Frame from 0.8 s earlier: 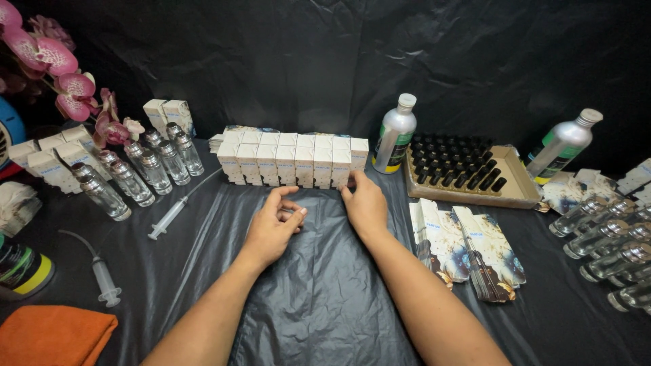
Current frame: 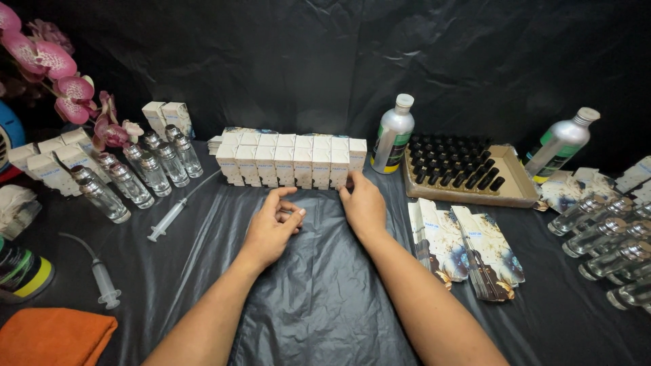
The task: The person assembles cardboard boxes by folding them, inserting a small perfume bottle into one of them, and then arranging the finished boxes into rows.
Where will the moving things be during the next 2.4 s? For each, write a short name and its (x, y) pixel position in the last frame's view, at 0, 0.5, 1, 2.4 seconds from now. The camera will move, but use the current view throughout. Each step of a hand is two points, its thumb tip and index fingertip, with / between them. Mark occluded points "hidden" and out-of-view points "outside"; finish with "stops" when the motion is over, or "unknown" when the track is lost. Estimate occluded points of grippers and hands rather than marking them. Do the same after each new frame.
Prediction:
right hand: (340, 188)/(345, 180) (340, 188)/(345, 180) (341, 188)/(345, 179) (480, 239)/(494, 211)

